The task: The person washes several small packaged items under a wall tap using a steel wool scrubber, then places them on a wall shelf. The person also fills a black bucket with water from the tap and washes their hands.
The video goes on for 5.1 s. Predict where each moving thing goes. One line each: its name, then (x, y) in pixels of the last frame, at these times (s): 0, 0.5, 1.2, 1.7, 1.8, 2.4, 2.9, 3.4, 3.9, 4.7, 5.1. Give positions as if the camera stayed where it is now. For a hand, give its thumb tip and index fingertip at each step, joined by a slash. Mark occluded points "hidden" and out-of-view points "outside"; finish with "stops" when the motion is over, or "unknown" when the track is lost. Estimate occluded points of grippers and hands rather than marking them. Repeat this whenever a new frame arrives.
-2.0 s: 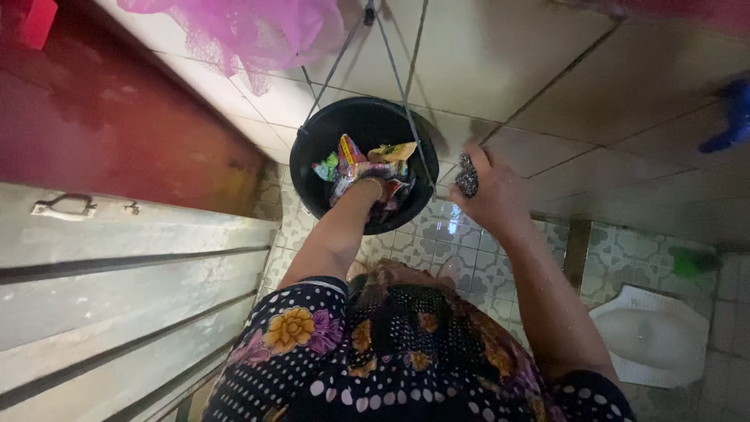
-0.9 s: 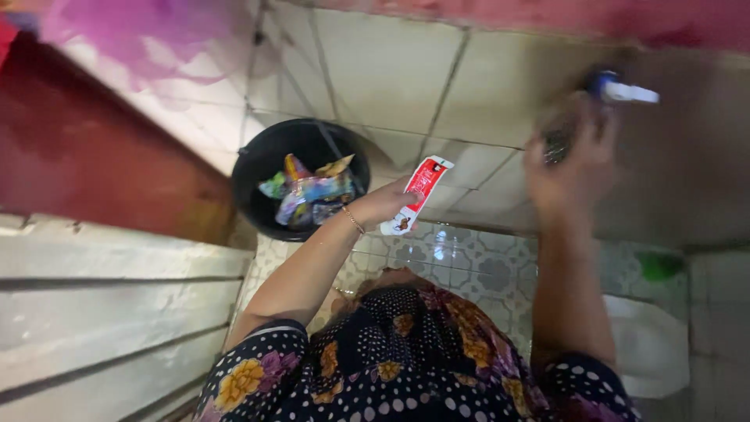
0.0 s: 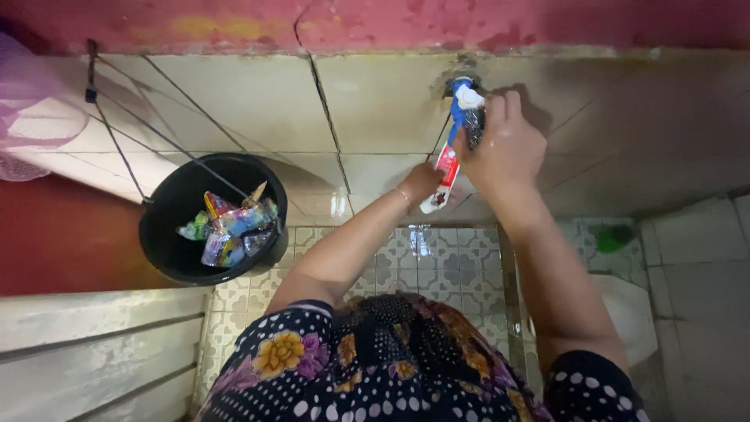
steel wool scrubber: (473, 124) (488, 120) (444, 167) (459, 184) (461, 177) (427, 182) (452, 195) (467, 210) (456, 166) (482, 156) (466, 167)
red and white spouted pouch: (442, 178) (441, 170) (422, 209) (428, 204) (426, 199) (409, 214) (410, 206) (436, 178) (425, 208) stops
white tap handle: (470, 97) (487, 98) (482, 108) stops
left hand: (444, 172)/(447, 176) (440, 168)/(453, 168) (426, 213)/(434, 183) (436, 210)/(436, 191) (428, 214)/(438, 187) (415, 217)/(425, 196) (394, 215)/(414, 188) (435, 176)/(434, 168) (432, 205)/(435, 180) (425, 212)/(434, 188) (435, 203)/(442, 192)
right hand: (460, 130)/(487, 101) (475, 121)/(499, 109) (443, 160)/(450, 149) (461, 151)/(460, 148) (472, 143)/(469, 144) (416, 181)/(430, 155) (435, 186)/(443, 170) (450, 213)/(469, 187) (444, 160)/(473, 140) (461, 156)/(477, 145) (447, 163)/(472, 141)

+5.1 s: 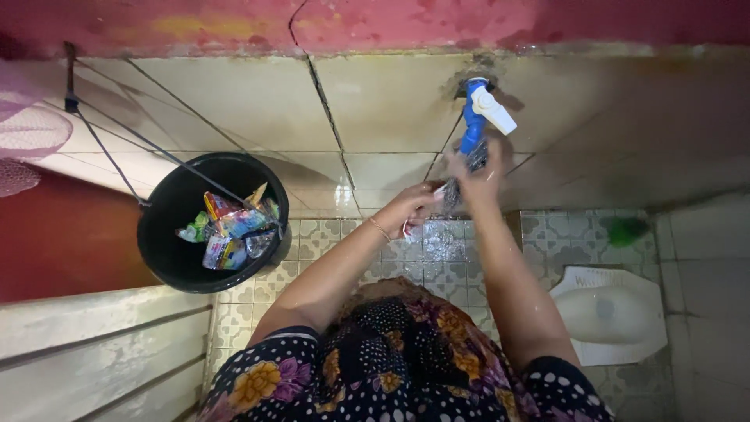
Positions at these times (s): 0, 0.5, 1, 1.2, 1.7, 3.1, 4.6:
steel wool scrubber: (471, 162) (469, 155) (462, 173) (483, 158) (513, 125) (335, 218) (46, 144)
red and white spouted pouch: (425, 206) (424, 209) (423, 206) (434, 201) (428, 183) (160, 242) outside
left hand: (438, 198)/(445, 186) (431, 208)/(443, 192) (431, 206)/(437, 203) (437, 209)/(443, 185) (433, 170)/(444, 165) (224, 192)/(225, 186) outside
right hand: (452, 157)/(478, 135) (438, 160)/(460, 146) (458, 156)/(483, 145) (468, 148)/(496, 137) (480, 126)/(514, 103) (309, 219)/(305, 205) outside

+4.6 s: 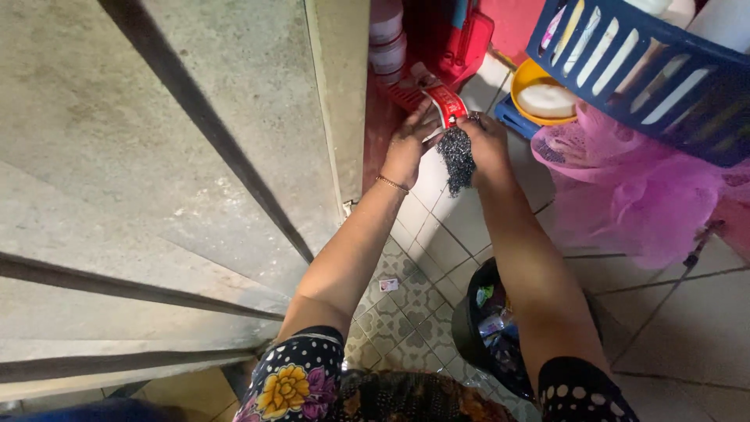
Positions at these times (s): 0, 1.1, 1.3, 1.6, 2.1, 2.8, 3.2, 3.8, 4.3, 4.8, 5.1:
steel wool scrubber: (457, 154) (463, 144) (460, 145) (458, 140) (452, 140) (457, 149) (464, 211) (514, 288) (581, 326) (603, 338) (604, 334)
red and white spouted pouch: (441, 98) (450, 90) (449, 90) (453, 83) (443, 81) (444, 83) (444, 83) hidden hidden hidden hidden
yellow tube with black cap: (526, 283) (526, 283) (526, 283) (526, 283) (526, 283) (526, 283) (526, 283) (526, 283) (526, 283) (527, 257) (510, 250)
left hand: (432, 125)/(431, 98) (433, 120)/(429, 91) (428, 120)/(420, 89) (433, 118)/(427, 83) (439, 125)/(438, 98) (434, 134)/(433, 112) (432, 183)/(434, 161) (445, 242)/(452, 229) (503, 284)/(503, 277) (517, 264)/(516, 254) (488, 235)/(481, 238)
right hand: (460, 121)/(459, 117) (470, 108)/(475, 107) (466, 109)/(471, 106) (466, 107)/(473, 102) (467, 104)/(470, 102) (456, 120)/(471, 96) (461, 185)/(467, 168) (502, 267)/(505, 249) (573, 308)/(582, 288) (596, 323)/(607, 305) (600, 313)/(610, 298)

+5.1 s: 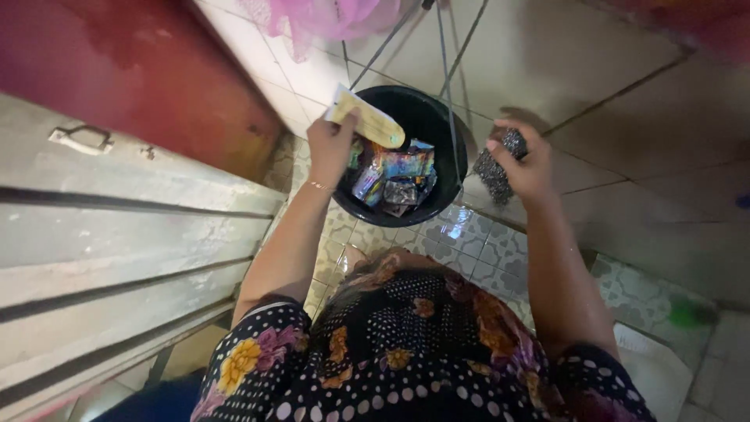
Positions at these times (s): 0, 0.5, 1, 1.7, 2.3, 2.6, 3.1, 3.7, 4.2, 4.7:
steel wool scrubber: (499, 165) (526, 171) (701, 178) (602, 221) (569, 177) (569, 179) (661, 178) (543, 179) (577, 188) (626, 191)
yellow tube with black cap: (368, 118) (410, 152) (517, 172) (543, 204) (527, 212) (519, 215) (538, 201) (534, 177) (521, 204) (524, 207)
white tap handle: hidden outside (713, 127) (674, 132) (674, 132) (674, 132) (697, 133) (723, 125) stops
left hand: (355, 111)/(355, 118) (374, 141)/(379, 121) (479, 166)/(485, 153) (509, 214)/(529, 187) (544, 184)/(553, 203) (535, 198)/(544, 200) (539, 197)/(554, 179) (538, 162)/(544, 177) (536, 179)/(533, 206) (540, 207)/(559, 180)
right hand: (490, 146)/(497, 125) (521, 151)/(532, 124) (706, 147)/(749, 140) (615, 188)/(623, 172) (568, 174)/(623, 153) (568, 171)/(603, 155) (651, 162)/(692, 162) (552, 174)/(589, 160) (570, 198)/(596, 166) (613, 178)/(639, 170)

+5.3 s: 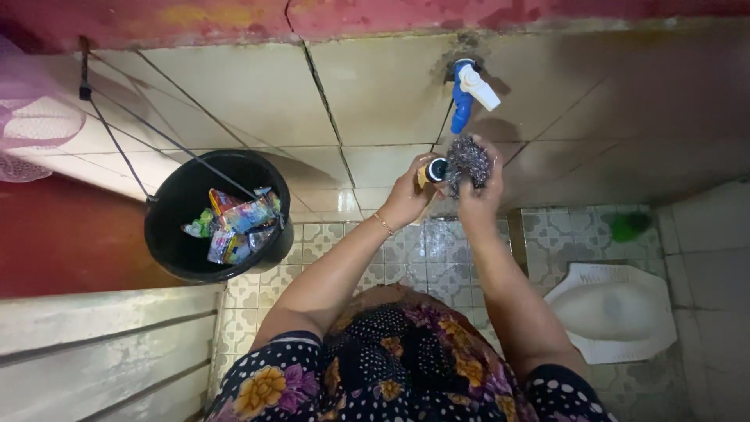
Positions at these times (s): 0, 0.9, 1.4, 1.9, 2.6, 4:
steel wool scrubber: (466, 164) (457, 140) (476, 154) (460, 153) (476, 168) (490, 146)
yellow tube with black cap: (429, 176) (420, 202) (423, 203) (412, 193) (450, 175) (447, 181)
left hand: (434, 184)/(435, 155) (428, 165)/(438, 168) (434, 171)/(446, 178) (422, 158)/(435, 176) (411, 148)/(424, 150) (442, 213)/(432, 173)
right hand: (465, 165)/(482, 136) (445, 147)/(450, 140) (456, 156)/(461, 139) (440, 169)/(441, 155) (465, 185)/(464, 158) (467, 156)/(495, 133)

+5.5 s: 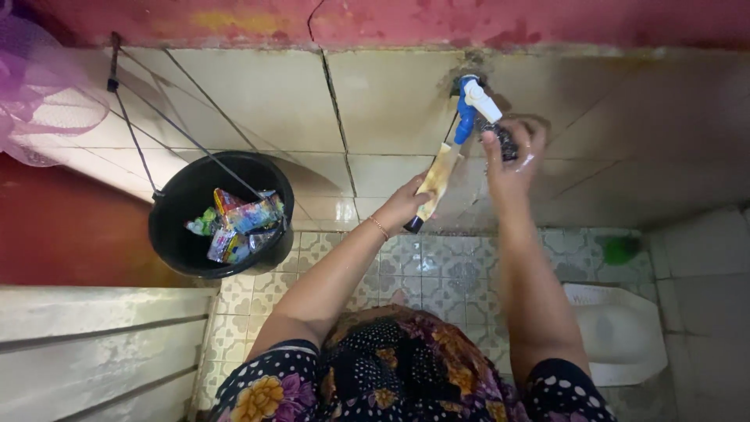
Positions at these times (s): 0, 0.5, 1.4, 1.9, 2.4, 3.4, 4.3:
steel wool scrubber: (505, 142) (520, 115) (407, 168) (339, 181) (311, 223) (219, 263) (180, 256)
yellow tube with black cap: (434, 186) (437, 179) (365, 184) (288, 185) (241, 210) (134, 226) (88, 220)
white tap handle: (483, 102) (492, 95) (521, 109) (521, 109) hidden hidden hidden
left hand: (431, 198)/(436, 176) (429, 184)/(442, 164) (317, 169)/(343, 176) (227, 191)/(222, 173) (168, 205)/(166, 200) (52, 205)/(58, 192) (2, 201)/(10, 185)
right hand: (482, 136)/(498, 128) (509, 102)/(518, 97) (393, 176)/(392, 153) (326, 181)/(328, 162) (293, 204)/(296, 201) (192, 230)/(190, 243) (146, 225)/(149, 243)

